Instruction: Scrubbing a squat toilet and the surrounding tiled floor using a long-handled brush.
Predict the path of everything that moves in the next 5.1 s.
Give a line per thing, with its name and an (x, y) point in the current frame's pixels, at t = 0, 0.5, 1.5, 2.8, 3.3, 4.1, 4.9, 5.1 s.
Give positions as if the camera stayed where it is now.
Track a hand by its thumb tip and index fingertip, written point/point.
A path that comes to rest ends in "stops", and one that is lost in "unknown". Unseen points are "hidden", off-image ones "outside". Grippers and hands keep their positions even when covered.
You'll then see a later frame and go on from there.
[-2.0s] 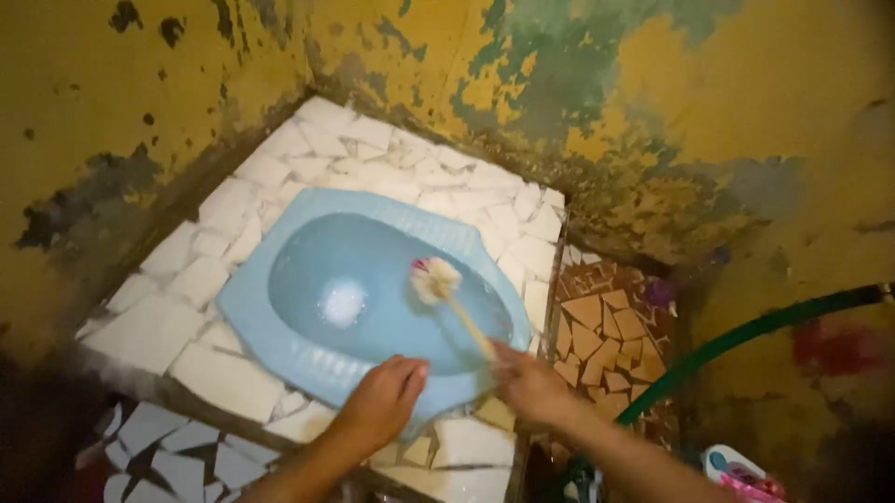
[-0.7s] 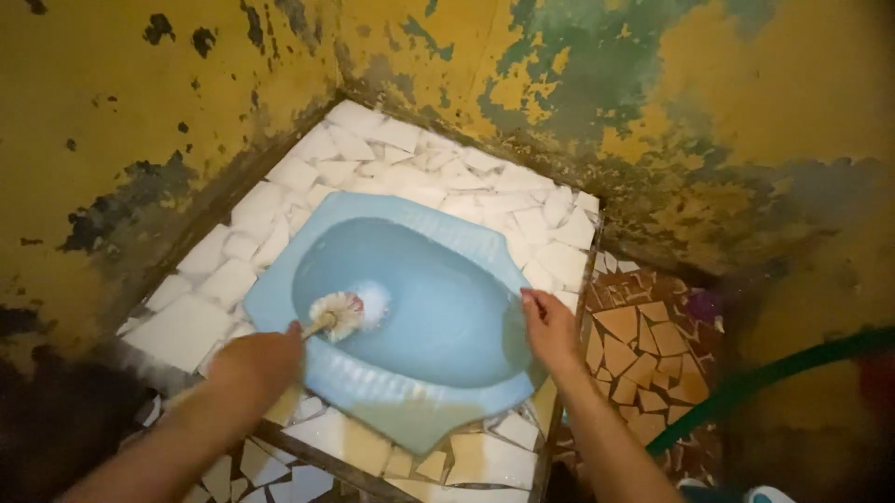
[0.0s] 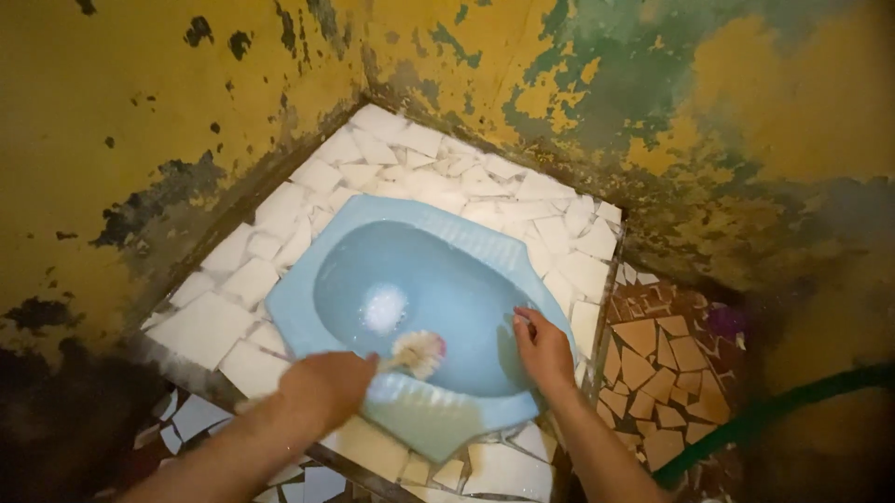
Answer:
long-handled toilet brush: (392, 362) (329, 319) (391, 301) (366, 329) (445, 291) (414, 332) (509, 328) (518, 354)
left hand: (336, 389)/(349, 372) (325, 337)/(307, 362) (396, 338)/(392, 310) (340, 360)/(318, 315) (345, 359)/(324, 314) stops
right hand: (518, 321)/(516, 314) (529, 318)/(522, 313) (394, 389)/(408, 343) (415, 375)/(396, 362) (485, 290)/(490, 296) (456, 329)/(483, 364) (566, 353)/(555, 382) (576, 365)/(613, 423)

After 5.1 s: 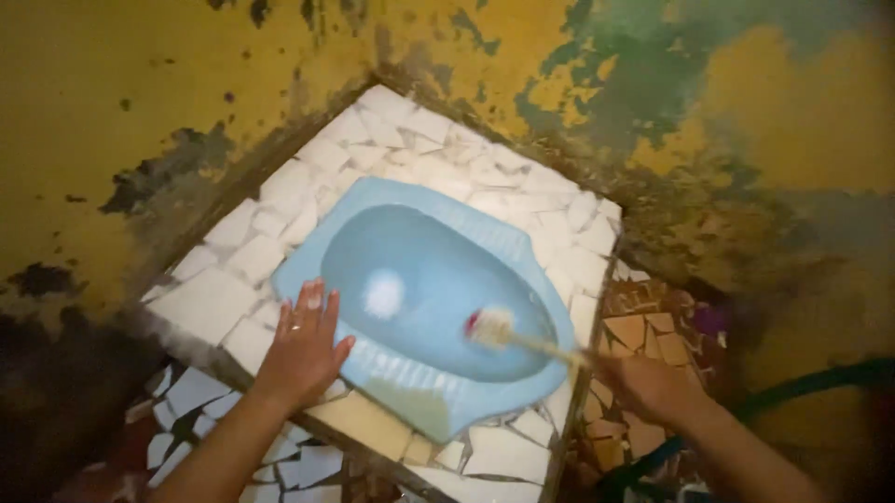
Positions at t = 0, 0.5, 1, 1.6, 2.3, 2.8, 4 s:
long-handled toilet brush: (526, 341) (543, 357) (511, 376) (564, 356) (539, 329) (534, 346) (470, 353)
left hand: (353, 343)/(335, 294) (362, 358)/(345, 308) (367, 362)/(353, 312) (367, 364)/(353, 313) (397, 374)/(388, 325) (412, 379)/(413, 339) (406, 352)/(396, 356)
right hand: (584, 354)/(614, 411) (601, 384)/(592, 391) (597, 411)/(578, 403) (620, 388)/(636, 430) (585, 361)/(598, 423) (579, 358)/(597, 410) (524, 380)/(515, 373)

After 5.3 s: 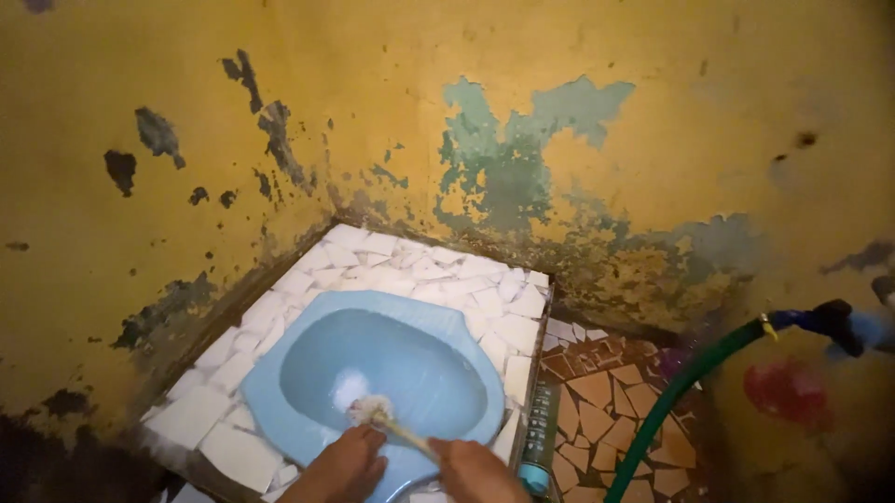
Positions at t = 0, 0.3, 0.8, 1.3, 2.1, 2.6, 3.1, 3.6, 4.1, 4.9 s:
long-handled toilet brush: (399, 430) (394, 431) (432, 405) (387, 415) (344, 433) (389, 437) (349, 426) (380, 440) (352, 439) (365, 428)
left hand: (383, 456)/(384, 443) (361, 448)/(363, 438) (349, 430)/(347, 441) (353, 439)/(361, 424) (387, 428)/(373, 451) (398, 433)/(417, 430) (362, 426)/(374, 415) (386, 444)/(404, 442) (351, 490)/(367, 452) (338, 425)/(373, 413)
right hand: (451, 454)/(433, 455) (448, 458)/(439, 453) (460, 457)/(451, 436) (415, 451)/(417, 456) (350, 471)/(341, 450) (402, 430)/(399, 412) (419, 442)/(416, 431) (398, 450)/(396, 465) (390, 457)/(394, 444) (372, 464)/(387, 416)

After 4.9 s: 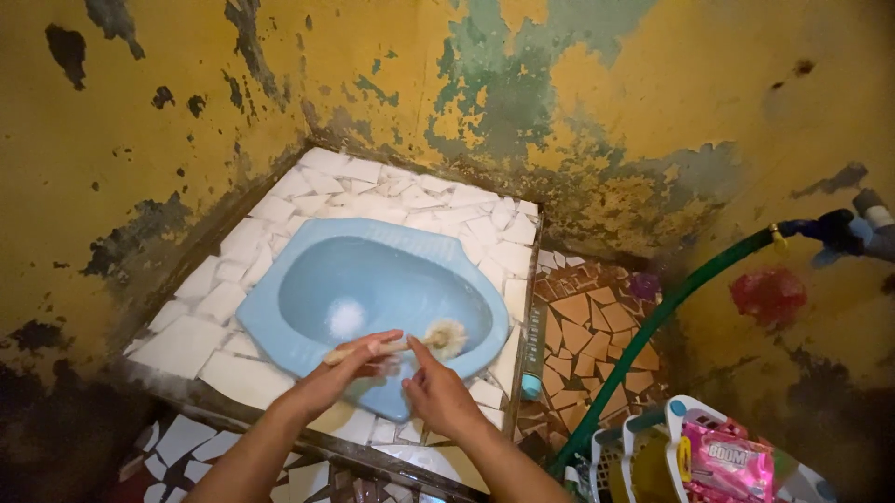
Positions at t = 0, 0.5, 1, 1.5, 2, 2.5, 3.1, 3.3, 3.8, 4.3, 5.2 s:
long-handled toilet brush: (401, 345) (406, 359) (396, 358) (416, 352) (430, 349) (379, 345) (363, 342) (431, 348) (414, 334) (401, 332) (412, 318)
left hand: (379, 342)/(403, 333) (395, 408)/(417, 362) (367, 395)/(370, 403) (382, 390)/(386, 392) (398, 371)/(406, 376) (357, 371)/(358, 387) (350, 358)/(344, 385) (393, 376)/(400, 381) (372, 366)/(391, 351) (372, 351)/(380, 369) (387, 347)/(394, 359)
right hand: (405, 380)/(410, 336) (403, 370)/(398, 356) (412, 371)/(405, 356) (473, 369)/(475, 348) stops

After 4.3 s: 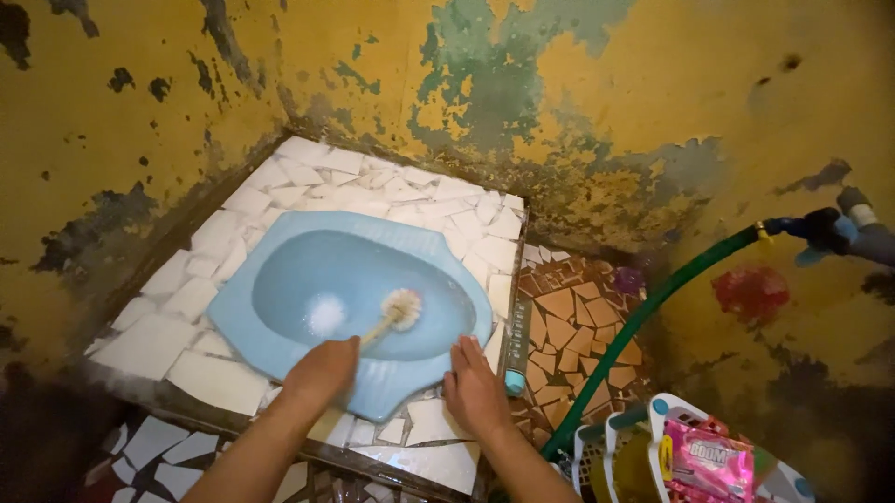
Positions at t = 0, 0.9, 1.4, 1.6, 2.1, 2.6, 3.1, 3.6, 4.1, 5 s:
long-handled toilet brush: (379, 330) (390, 316) (416, 325) (396, 320) (379, 311) (392, 320) (425, 327) (419, 326) (391, 316) (412, 329)
left hand: (348, 350)/(357, 368) (363, 346)/(372, 358) (384, 353)/(394, 364) (372, 337)/(375, 364) (367, 327)/(374, 367) (368, 360)/(373, 330) (400, 348)/(407, 371) (378, 376)/(394, 337) (372, 360)/(377, 332) (379, 369)/(388, 341)

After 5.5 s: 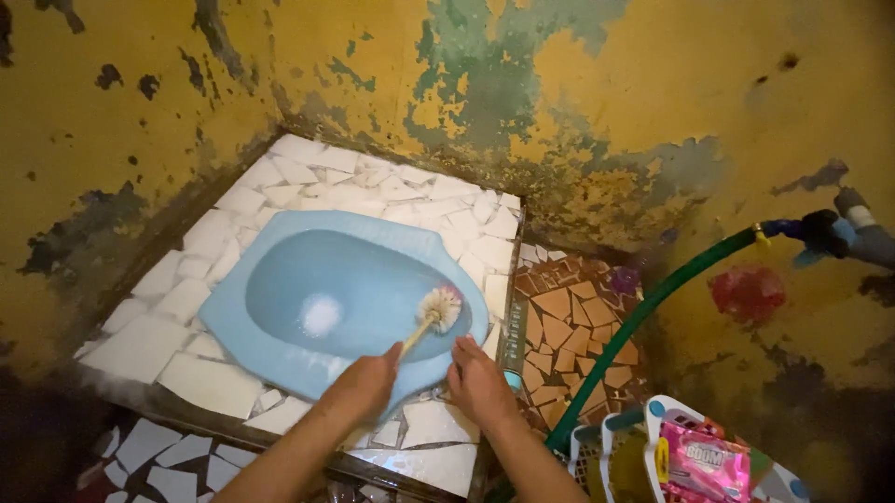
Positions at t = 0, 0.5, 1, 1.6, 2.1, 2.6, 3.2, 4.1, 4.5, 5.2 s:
long-handled toilet brush: (420, 331) (404, 327) (380, 318) (420, 341) (405, 334) (386, 328) (417, 337) stops
left hand: (375, 377)/(396, 343) (370, 361)/(384, 334) (350, 367)/(367, 332) (394, 370)/(403, 348) (375, 367)/(389, 351) (346, 372)/(370, 334) (374, 383)/(390, 340) (382, 383)/(398, 351) (371, 380)/(395, 347) (378, 376)/(396, 357)
right hand: (454, 364)/(452, 348) (454, 365)/(451, 351) (453, 366)/(450, 346) (450, 366)/(446, 350) (451, 365)/(447, 349) (452, 369)/(452, 344) (449, 369)/(451, 342) (459, 368)/(471, 333) stops

